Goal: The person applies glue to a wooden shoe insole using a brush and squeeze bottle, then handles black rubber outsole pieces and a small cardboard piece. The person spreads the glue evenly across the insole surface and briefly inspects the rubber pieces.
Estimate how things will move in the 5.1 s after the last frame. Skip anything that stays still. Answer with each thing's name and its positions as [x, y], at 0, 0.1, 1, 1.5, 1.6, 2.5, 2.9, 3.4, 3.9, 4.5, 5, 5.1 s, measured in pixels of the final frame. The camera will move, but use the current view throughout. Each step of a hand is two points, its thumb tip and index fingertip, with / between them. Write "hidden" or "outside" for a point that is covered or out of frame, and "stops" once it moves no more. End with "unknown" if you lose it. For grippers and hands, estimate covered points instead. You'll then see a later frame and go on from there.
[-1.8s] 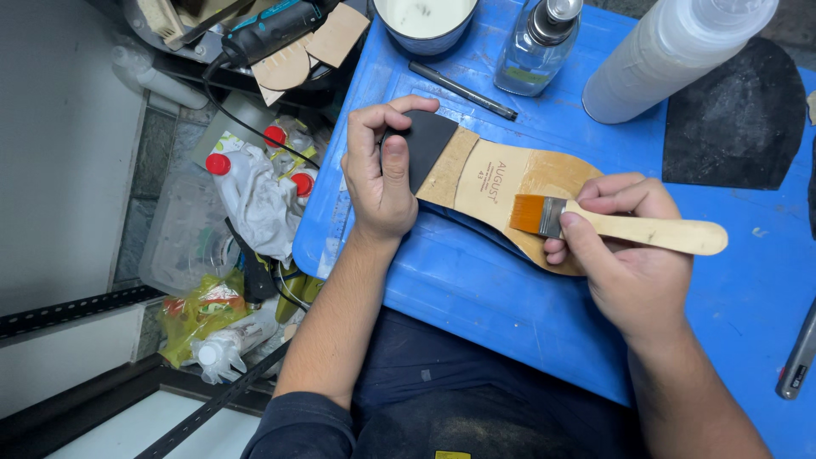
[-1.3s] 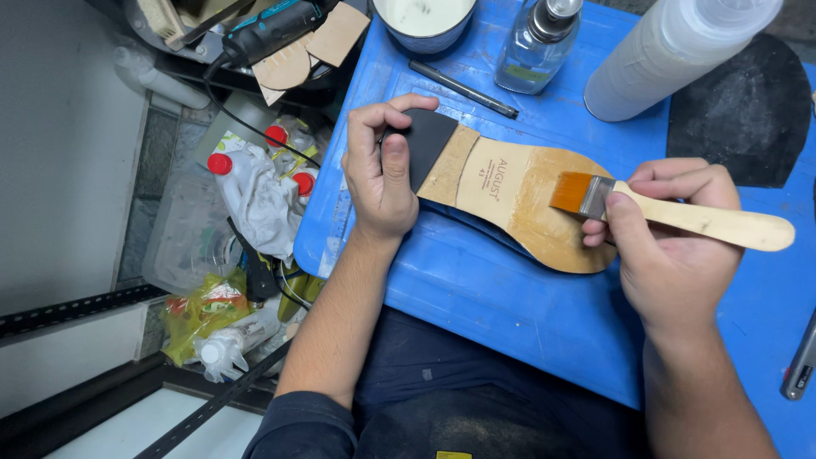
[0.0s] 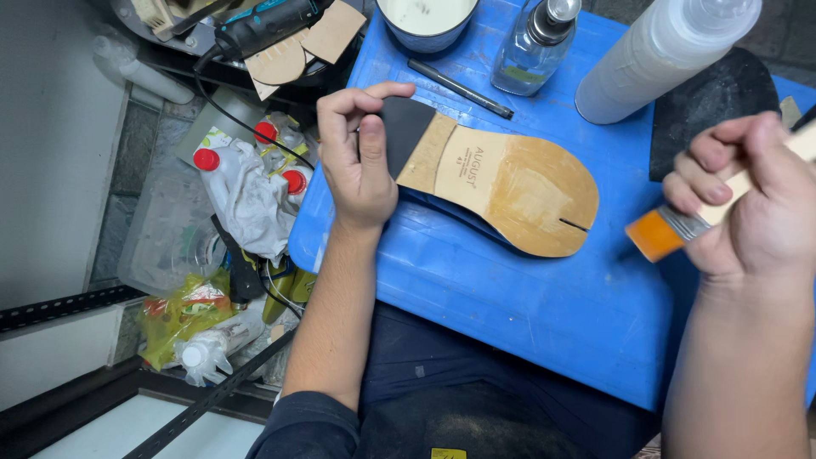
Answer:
flat brush with wooden handle and orange bristles: [727, 194] [697, 186] [647, 151] [720, 222] [712, 224] [704, 228] [702, 230] [739, 248] [726, 251] [666, 208] [612, 141] [620, 163]
translucent squeeze bottle of glue: [663, 54] [663, 54] [687, 63] [731, 151] [714, 150] [689, 158] [684, 156] [726, 179] [740, 184] [691, 131] [659, 44] [653, 56]
right hand: [778, 120]/[729, 164] [756, 89]/[694, 135] [722, 67]/[648, 53] [694, 191]/[696, 126] [669, 198]/[707, 125] [639, 190]/[667, 165] [639, 188]/[666, 158] [683, 202]/[705, 177] [715, 208]/[728, 186] [750, 134]/[691, 117] [676, 65]/[567, 85] [689, 79]/[578, 99]

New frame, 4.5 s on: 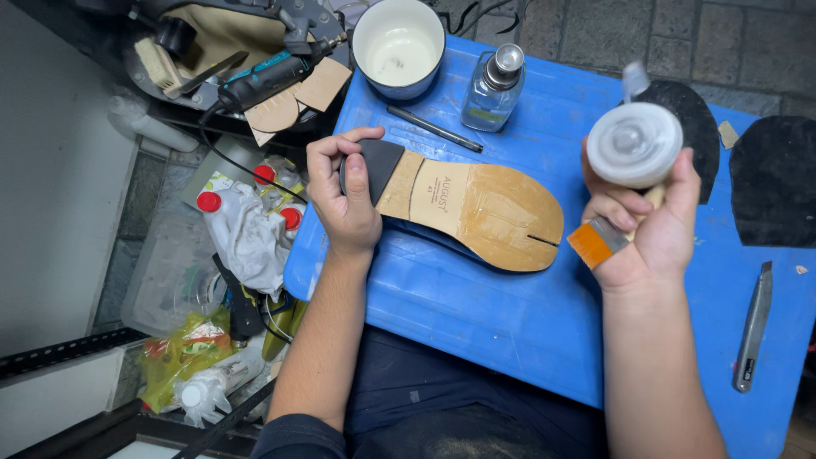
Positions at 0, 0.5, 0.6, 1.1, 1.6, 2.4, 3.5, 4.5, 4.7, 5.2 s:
flat brush with wooden handle and orange bristles: [625, 219] [574, 162] [580, 181] [620, 234] [558, 286] [561, 238] [531, 266] [583, 273] [588, 269] [602, 241]
translucent squeeze bottle of glue: [632, 150] [601, 78] [596, 89] stops
right hand: [687, 150]/[634, 139] [620, 94]/[530, 115] [630, 106]/[538, 127] [609, 235]/[608, 219] [543, 279]/[547, 261] [541, 237]/[545, 222] [525, 262]/[523, 246] [570, 270]/[580, 256] [556, 259]/[568, 243] [582, 251]/[570, 233]

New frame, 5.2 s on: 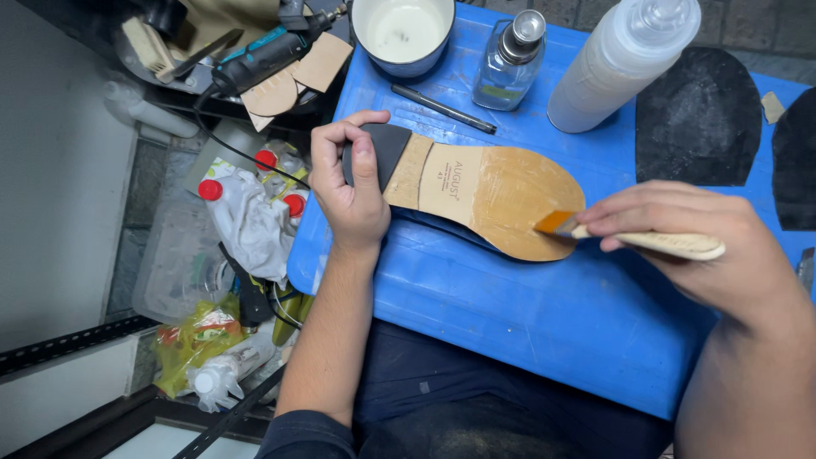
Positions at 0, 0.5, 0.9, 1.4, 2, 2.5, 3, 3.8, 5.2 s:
shoe with tan sole and black heel: [464, 185] [465, 185] [461, 188] [466, 190] [463, 205] [468, 188] [476, 195] [534, 224] outside
flat brush with wooden handle and orange bristles: [625, 235] [650, 229] [560, 230] [623, 233] [729, 196] [687, 222] [769, 206] [779, 201] outside
left hand: [362, 139]/[363, 138] [364, 139]/[362, 137] [360, 140]/[361, 140] [357, 146]/[355, 140] [348, 187]/[335, 165] [355, 161]/[345, 146] [430, 213]/[388, 141] [469, 271]/[445, 163] [731, 318]/[680, 199]
right hand: [602, 245]/[589, 226] [636, 236]/[622, 219] [559, 244]/[542, 221] [609, 237]/[598, 219] [745, 204]/[733, 203] [663, 220]/[677, 214] [812, 194]/[782, 205] outside/[780, 218] outside

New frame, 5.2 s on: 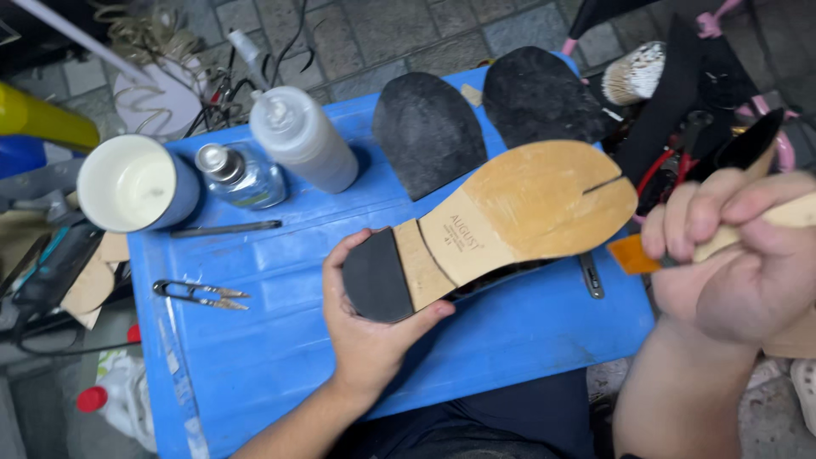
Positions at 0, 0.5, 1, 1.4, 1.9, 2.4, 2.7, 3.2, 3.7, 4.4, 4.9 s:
shoe with tan sole and black heel: [482, 229] [751, 134] [753, 109] [702, 105] [679, 122] [679, 122] hidden hidden hidden hidden hidden
flat brush with wooden handle and orange bristles: [720, 236] [749, 215] [744, 160] [700, 150] [745, 135] [443, 259] [328, 316] [304, 352] [284, 360] [274, 406] [274, 406]
black rubber half-sole piece with grey scuffs: [428, 133] [428, 133] [428, 133] [428, 133] [428, 133] [428, 133] [428, 133] [428, 133] [455, 147] [425, 232] [430, 236]
left hand: [450, 307]/[367, 237] [732, 211]/[659, 140] [666, 310]/[670, 286] [508, 285]/[504, 268] [476, 268]/[468, 259] [341, 300]/[338, 278] [329, 331]/[338, 308] [305, 342]/[307, 334] [301, 332]/[281, 321] [366, 259]/[332, 208] [381, 271]/[360, 223]
right hand: [748, 235]/[713, 246] [751, 170]/[712, 166] [736, 118]/[728, 133] [676, 119]/[684, 131] [726, 104]/[731, 98] [457, 235]/[438, 231] [357, 322]/[337, 300] [406, 142]/[398, 120] [451, 97]/[449, 82] [447, 208]/[430, 194] [452, 245]/[437, 216]

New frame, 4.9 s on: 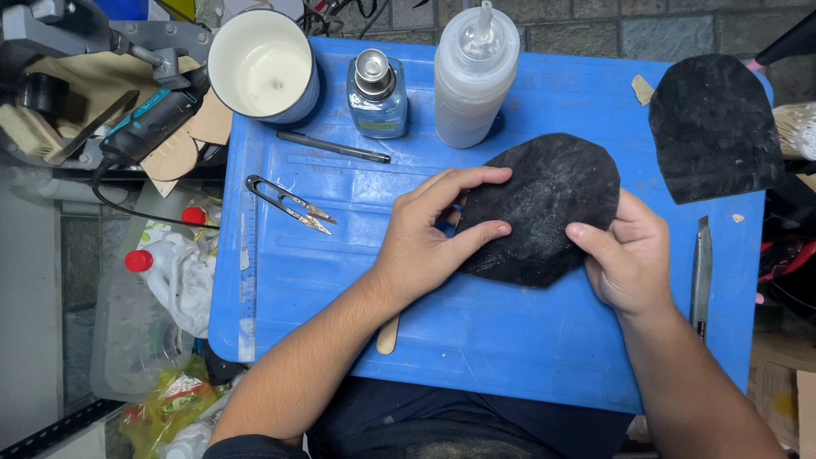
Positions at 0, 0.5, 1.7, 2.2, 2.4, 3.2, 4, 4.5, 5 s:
black rubber half-sole piece with grey scuffs: [538, 210] [517, 273] [513, 287] [516, 285] [516, 283] [521, 276] [515, 286] [520, 288] [521, 291]
left hand: [507, 231]/[505, 173] [509, 242]/[499, 206] [497, 232]/[487, 214] [499, 233]/[495, 213] [501, 220]/[493, 205] [503, 231]/[499, 208] [501, 239]/[493, 215] [496, 243]/[493, 214] [494, 249]/[489, 222]
right hand: [575, 228]/[570, 192] [544, 271]/[531, 220] [532, 277]/[511, 239] [541, 274]/[519, 236] [539, 267]/[516, 228] [550, 255]/[523, 223] [538, 263]/[512, 228] [543, 261]/[513, 234] [541, 261]/[511, 236]

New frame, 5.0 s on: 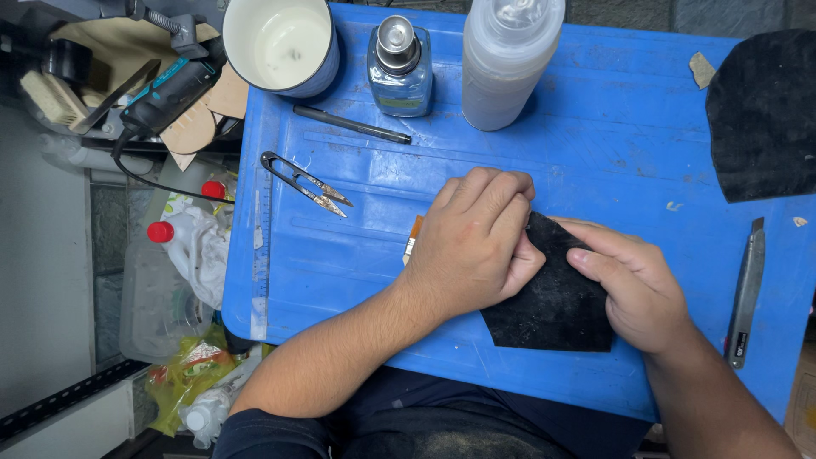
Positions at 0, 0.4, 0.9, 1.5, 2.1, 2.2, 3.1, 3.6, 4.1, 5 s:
black rubber half-sole piece with grey scuffs: [548, 283] [551, 281] [552, 275] [545, 260] [546, 266] [555, 264] [632, 175] [643, 149] [571, 155] [571, 155]
small rounded tan cardboard piece: [187, 131] [187, 131] [187, 131] [187, 131] [187, 131] [187, 131] [187, 131] [187, 131] [187, 131] [197, 147]
left hand: [526, 240]/[523, 211] [515, 243]/[512, 219] [533, 223]/[511, 195] [535, 214]/[541, 182] [534, 208]/[543, 184] [528, 213]/[540, 187] [510, 184]/[507, 183] [487, 195]/[526, 181] [342, 227]/[352, 211] [222, 165]/[164, 127]
right hand: [576, 256]/[543, 226] [582, 251]/[547, 226] [597, 249]/[565, 227] [580, 243]/[569, 229] [577, 243]/[568, 216] [580, 238]/[579, 204] [593, 202]/[639, 131] [604, 165]/[595, 113] [621, 161]/[621, 147] [440, 310]/[391, 293]

